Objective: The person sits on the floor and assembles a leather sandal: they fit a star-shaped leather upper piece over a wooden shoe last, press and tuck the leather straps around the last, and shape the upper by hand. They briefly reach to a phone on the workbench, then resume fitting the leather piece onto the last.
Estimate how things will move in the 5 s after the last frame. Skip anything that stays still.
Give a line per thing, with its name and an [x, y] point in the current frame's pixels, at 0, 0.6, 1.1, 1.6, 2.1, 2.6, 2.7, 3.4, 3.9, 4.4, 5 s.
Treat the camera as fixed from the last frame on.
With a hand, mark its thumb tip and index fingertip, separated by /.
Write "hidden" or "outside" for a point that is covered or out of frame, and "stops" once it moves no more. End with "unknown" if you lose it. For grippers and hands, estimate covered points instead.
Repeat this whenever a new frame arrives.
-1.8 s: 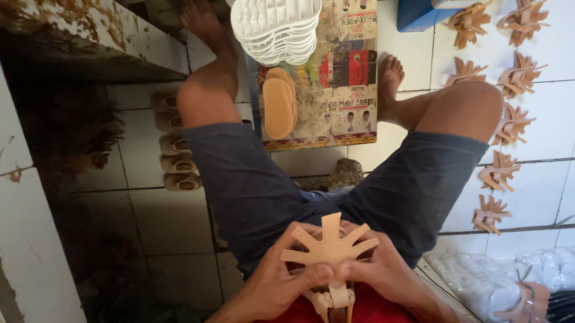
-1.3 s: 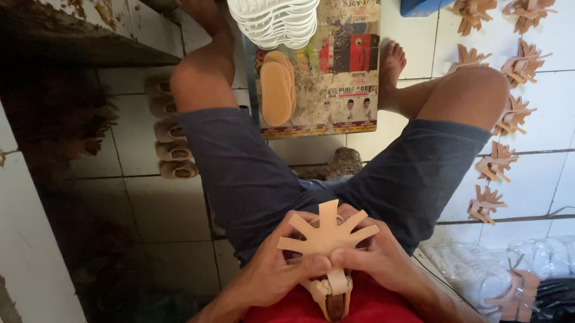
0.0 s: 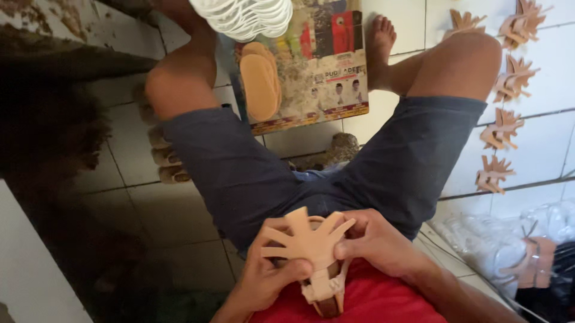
tan leather sandal on a wooden last: [317, 262] [301, 267] [302, 280] [327, 258] [354, 264] [363, 252] [361, 256] [317, 224] [362, 251] [372, 269] [334, 264]
left hand: [306, 266]/[298, 229] [284, 269]/[277, 229] [289, 294]/[285, 238] [320, 259]/[316, 222] [343, 268]/[338, 219] [323, 234]/[329, 235] [319, 235]/[327, 238] [289, 207]/[305, 191] [326, 230]/[331, 236] [343, 248]/[353, 207] [330, 258]/[315, 213]
right hand: [338, 250]/[328, 241] [328, 243]/[318, 246] [327, 262]/[292, 233] [350, 256]/[327, 186] [366, 266]/[344, 228] [389, 248]/[370, 210] [387, 251]/[366, 214] [329, 218]/[315, 187] [388, 235]/[357, 206] [405, 270]/[372, 234] [339, 269]/[329, 190]

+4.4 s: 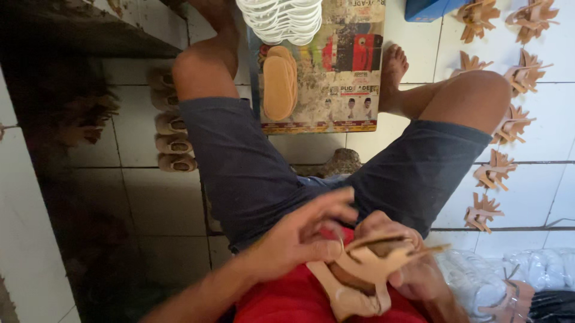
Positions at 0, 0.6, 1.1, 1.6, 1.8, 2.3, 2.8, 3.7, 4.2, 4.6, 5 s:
tan leather sandal on a wooden last: [364, 276] [328, 265] [332, 269] [326, 267] [325, 266] [326, 265] [336, 284] [301, 260] [307, 271] [316, 272] [317, 263]
left hand: [339, 251]/[353, 214] [326, 258]/[316, 213] [332, 263]/[330, 231] [324, 262]/[322, 232] [321, 261]/[319, 232] [324, 263]/[323, 231] [324, 300]/[327, 264] [282, 250]/[287, 222] [285, 275]/[293, 237] [305, 270]/[306, 239] [310, 255]/[314, 226]
right hand: [396, 282]/[366, 244] [332, 271]/[332, 193] [342, 218]/[351, 223] [333, 211]/[333, 216] [344, 228]/[342, 212] [346, 239]/[338, 229] [361, 288]/[351, 271] [327, 232]/[317, 223] [320, 240]/[306, 231] [334, 238]/[278, 196] [345, 225]/[343, 224]

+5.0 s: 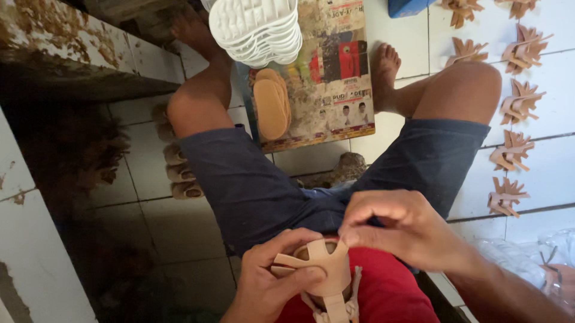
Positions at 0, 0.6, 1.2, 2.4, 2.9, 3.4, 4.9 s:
tan leather sandal on a wooden last: [329, 280] [351, 314] [351, 283] [346, 289] [348, 288] [308, 193] [341, 114]
left hand: [320, 273]/[321, 241] [346, 322]/[345, 271] [327, 267]/[329, 260] [328, 263]/[329, 268] [332, 267]/[355, 224] [292, 191]/[291, 168] [336, 153]/[320, 142]
right hand: [351, 238]/[350, 237] [371, 287]/[299, 236] [376, 275]/[362, 236] [370, 297]/[368, 197] [372, 293]/[365, 193] [331, 248]/[346, 179] [367, 145]/[359, 131]

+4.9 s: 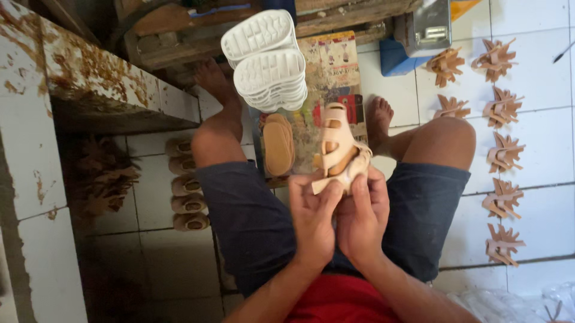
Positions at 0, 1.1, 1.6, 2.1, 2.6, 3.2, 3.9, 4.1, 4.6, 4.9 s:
tan leather sandal on a wooden last: [340, 154] [256, 193] [254, 195] [272, 204] [280, 209] [288, 190] [296, 179] [301, 184] [285, 203] [269, 184]
left hand: [335, 188]/[321, 178] [254, 194]/[245, 193] [259, 198]/[249, 195] [268, 226]/[257, 213] [270, 234]/[253, 230] [263, 213]/[261, 214] [260, 213]/[295, 206] [264, 213]/[303, 206] [260, 213]/[285, 209] [266, 211]/[250, 206]
right hand: [362, 182]/[356, 170] [253, 181]/[249, 177] [257, 192]/[256, 182] [269, 219]/[265, 189] [265, 200]/[261, 192] [282, 174]/[269, 158] [276, 152]/[280, 164] [280, 154]/[290, 166] [273, 187]/[290, 170] [280, 193]/[261, 161]

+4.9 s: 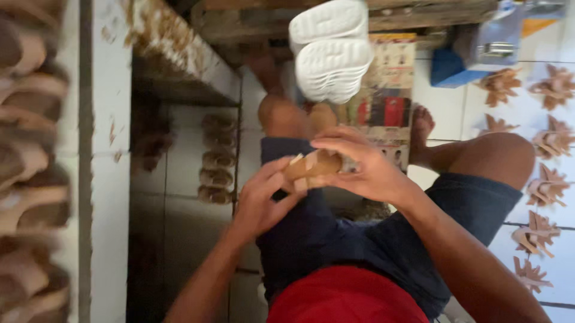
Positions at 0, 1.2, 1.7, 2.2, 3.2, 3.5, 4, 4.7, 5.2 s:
tan leather sandal on a wooden last: [313, 168] [313, 184] [316, 181] [356, 130] [342, 132] [352, 149] [350, 151] [322, 150] [301, 160]
left hand: [302, 194]/[289, 186] [303, 202]/[291, 193] [310, 200]/[299, 186] [340, 186]/[312, 154] [328, 165]/[331, 115] [344, 179]/[339, 126] [345, 183]/[334, 123] [312, 152]/[312, 123] [289, 149]/[295, 136]
right hand: [323, 177]/[311, 144] [321, 181]/[312, 172] [324, 168]/[316, 141] [339, 184]/[346, 136] [341, 197]/[360, 123] [341, 206]/[356, 135] [361, 193]/[359, 143] [339, 153]/[334, 132] [323, 144]/[310, 129]

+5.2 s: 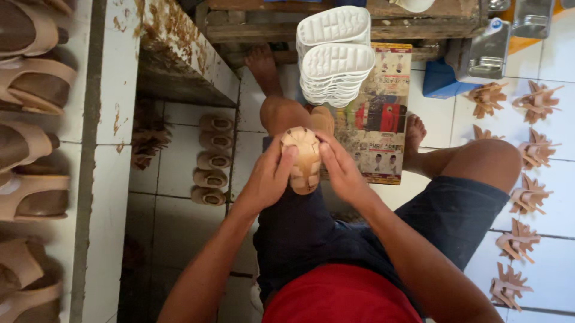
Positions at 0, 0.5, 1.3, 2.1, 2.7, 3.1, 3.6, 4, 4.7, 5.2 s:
tan leather sandal on a wooden last: [302, 160] [306, 175] [319, 165] [335, 192] [332, 198] [337, 218] [329, 199] [335, 205] [337, 226] [330, 219]
left hand: [291, 148]/[297, 136] [306, 165]/[306, 154] [284, 141]/[325, 131] [316, 166]/[332, 147] [314, 170]/[333, 155] [325, 184]/[340, 170] [315, 173]/[318, 157] [319, 174]/[328, 161] [320, 188]/[342, 174] [309, 185]/[344, 180]
right hand: [324, 144]/[311, 131] [323, 169]/[312, 148] [356, 198]/[364, 181] [356, 186]/[353, 170] [363, 176]/[357, 158] [357, 210]/[358, 201] [342, 217]/[356, 192] [342, 212]/[353, 201] [365, 218]/[372, 204] [355, 200]/[342, 163]

